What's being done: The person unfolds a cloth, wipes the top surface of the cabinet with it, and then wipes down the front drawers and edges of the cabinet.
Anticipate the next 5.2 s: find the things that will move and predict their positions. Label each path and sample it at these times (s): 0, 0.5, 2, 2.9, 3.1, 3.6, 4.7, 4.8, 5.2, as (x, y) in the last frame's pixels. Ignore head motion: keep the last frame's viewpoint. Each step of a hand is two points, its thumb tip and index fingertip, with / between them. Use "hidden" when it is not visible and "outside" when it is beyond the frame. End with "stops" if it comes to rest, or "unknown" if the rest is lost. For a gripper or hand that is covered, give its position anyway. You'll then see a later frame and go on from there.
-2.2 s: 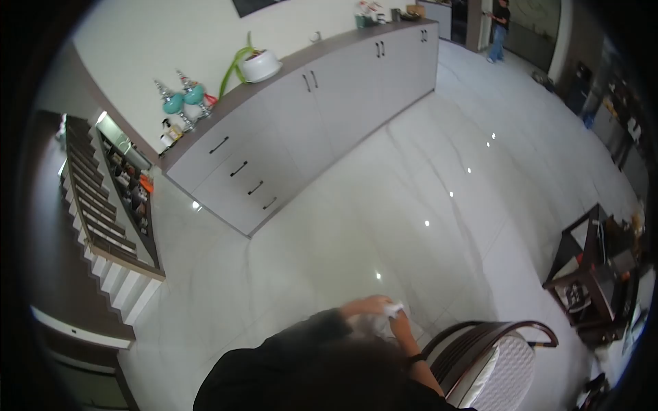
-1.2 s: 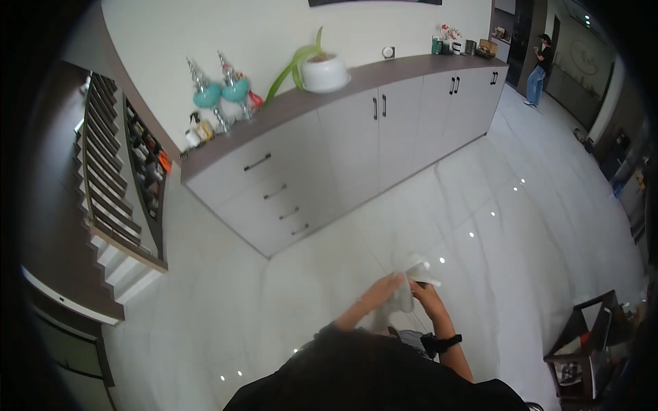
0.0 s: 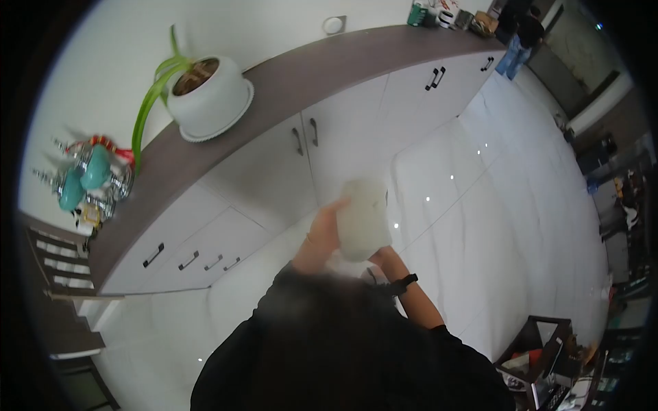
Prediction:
white cloth: (363, 219) (400, 128) (333, 21) (351, 2) (358, 35) (359, 44) (294, 82) (296, 82) (355, 62)
left hand: (345, 205)/(364, 203) (346, 112)/(353, 121) (293, 49)/(295, 55) (298, 4)/outside (312, 54)/(309, 50) (306, 62)/(300, 60) (298, 93)/(282, 88) (300, 95)/(285, 89) (361, 74)/(349, 63)
right hand: (362, 225)/(347, 223) (452, 137)/(449, 133) (389, 15)/(382, 5) outside (401, 32)/(396, 31) (394, 31)/(391, 28) (296, 83)/(288, 71) (297, 84)/(289, 72) (362, 63)/(353, 54)

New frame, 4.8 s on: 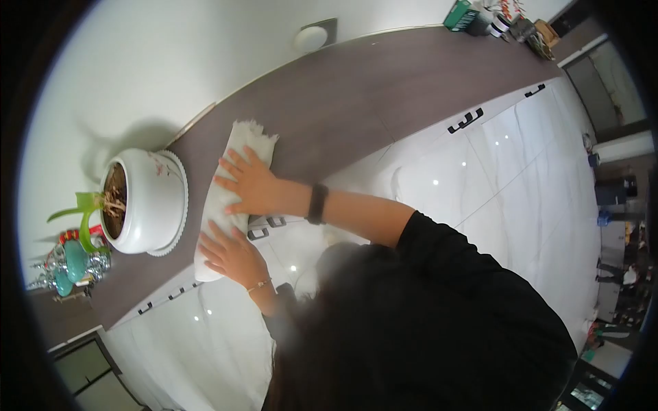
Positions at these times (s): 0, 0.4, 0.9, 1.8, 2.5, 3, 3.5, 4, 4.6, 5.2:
white cloth: (226, 201) (323, 153) (487, 90) (306, 158) (333, 136) (509, 97) (530, 89) (547, 77) (555, 69) (556, 64)
left hand: (234, 230)/(211, 223) (332, 177)/(310, 161) (497, 104)/(489, 82) (314, 193)/(296, 173) (366, 157)/(340, 148) (514, 122)/(514, 102) (532, 105)/(533, 88) (553, 91)/(552, 76) (563, 84)/(561, 70) (565, 77)/(563, 67)
right hand: (227, 211)/(217, 178) (334, 158)/(322, 133) (494, 86)/(509, 71) (314, 151)/(293, 100) (329, 134)/(296, 94) (516, 97)/(517, 77) (532, 84)/(538, 77) (548, 72)/(552, 70) (554, 64)/(558, 62) (554, 58)/(555, 53)

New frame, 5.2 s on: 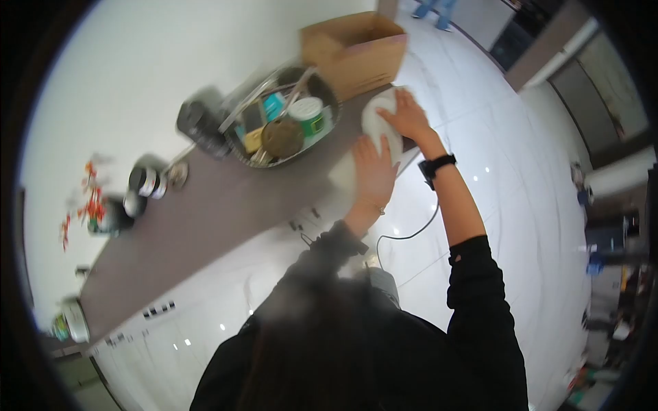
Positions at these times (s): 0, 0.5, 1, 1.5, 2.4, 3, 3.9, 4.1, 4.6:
white cloth: (374, 132) (256, 233) (154, 281) (208, 268) (313, 226) (172, 302) (378, 183) (383, 182) (284, 233)
left hand: (399, 165)/(384, 137) (242, 261)/(244, 244) (154, 305)/(146, 293) (205, 288)/(197, 275) (296, 257)/(297, 246) (202, 323)/(183, 321) (362, 225)/(375, 200) (358, 217)/(373, 197) (274, 280)/(272, 258)
right hand: (379, 111)/(399, 90) (271, 217)/(283, 180) (158, 272)/(154, 245) (220, 274)/(207, 245) (331, 207)/(322, 173) (172, 298)/(150, 284) (387, 174)/(379, 146) (397, 177)/(392, 151) (290, 220)/(272, 195)

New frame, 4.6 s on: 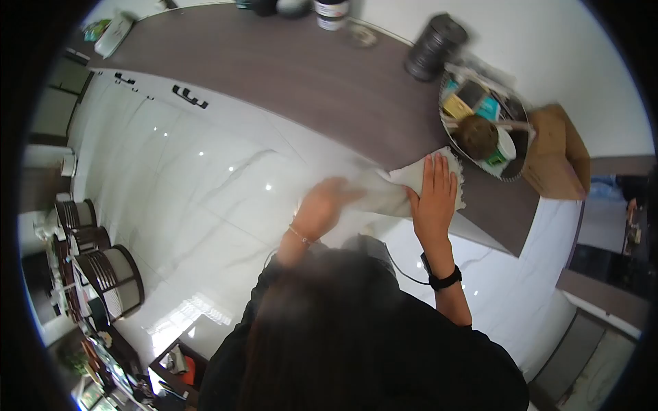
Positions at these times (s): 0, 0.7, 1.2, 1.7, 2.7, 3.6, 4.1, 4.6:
white cloth: (396, 188) (203, 81) (154, 62) (131, 59) (111, 58) (102, 73) (110, 58) (114, 65)
left hand: (335, 203)/(360, 190) (178, 125)/(181, 102) (144, 99)/(141, 79) (122, 87)/(121, 74) (102, 80)/(102, 68) (93, 88)/(97, 79) (101, 67)/(102, 60) (108, 72)/(110, 62)
right hand: (410, 187)/(428, 158) (205, 66)/(227, 41) (150, 57)/(162, 38) (127, 58)/(135, 43) (110, 54)/(120, 39) (103, 69)/(111, 56) (117, 51)/(123, 42) (121, 61)/(127, 53)

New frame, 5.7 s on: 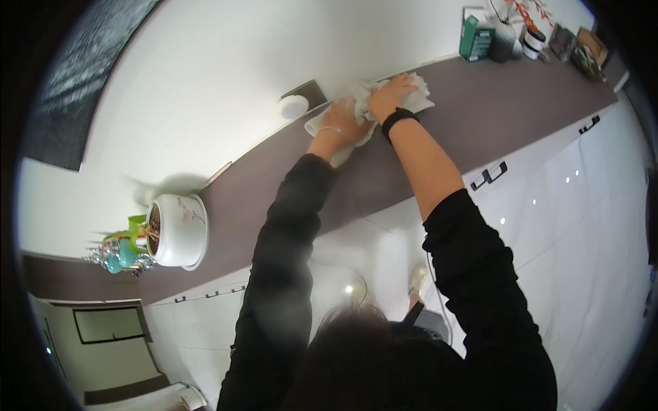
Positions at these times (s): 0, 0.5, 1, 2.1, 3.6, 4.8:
white cloth: (363, 108) (366, 146) (388, 169) (480, 80) (573, 104) (355, 176)
left hand: (370, 122)/(352, 99) (360, 168)/(347, 140) (388, 195)/(372, 161) (494, 90)/(476, 67) (581, 122)/(575, 100) (389, 193)/(360, 189)
right hand: (374, 91)/(398, 78) (390, 136)/(414, 119) (401, 159)/(416, 136) (497, 87)/(502, 82) (585, 97)/(582, 87) (342, 159)/(324, 130)

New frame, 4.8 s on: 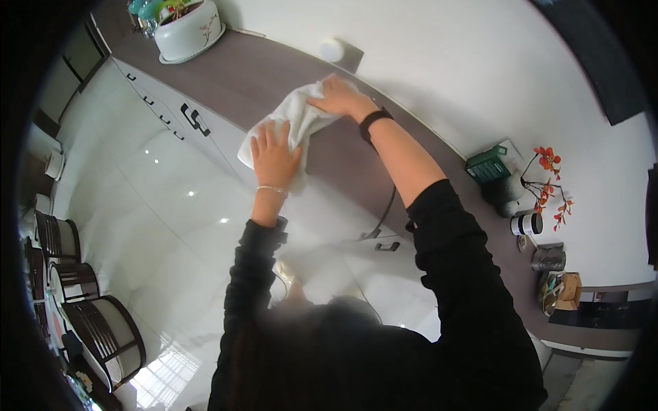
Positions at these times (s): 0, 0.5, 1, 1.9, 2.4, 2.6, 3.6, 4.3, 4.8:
white cloth: (298, 118) (395, 189) (490, 294) (371, 212) (388, 268) (396, 267) (376, 245) (293, 305) (220, 269)
left hand: (299, 147)/(287, 122) (402, 228)/(398, 201) (484, 305)/(492, 303) (342, 233)/(333, 219) (369, 261)/(368, 249) (377, 259)/(374, 244) (367, 249)/(367, 234) (268, 289)/(273, 279) (188, 249)/(187, 238)
right hand: (307, 102)/(325, 81) (405, 175)/(408, 148) (501, 300)/(512, 283) (385, 217)/(401, 194) (412, 281)/(411, 267) (418, 275)/(417, 263) (374, 256)/(378, 258) (304, 311)/(311, 305) (242, 275)/(246, 273)

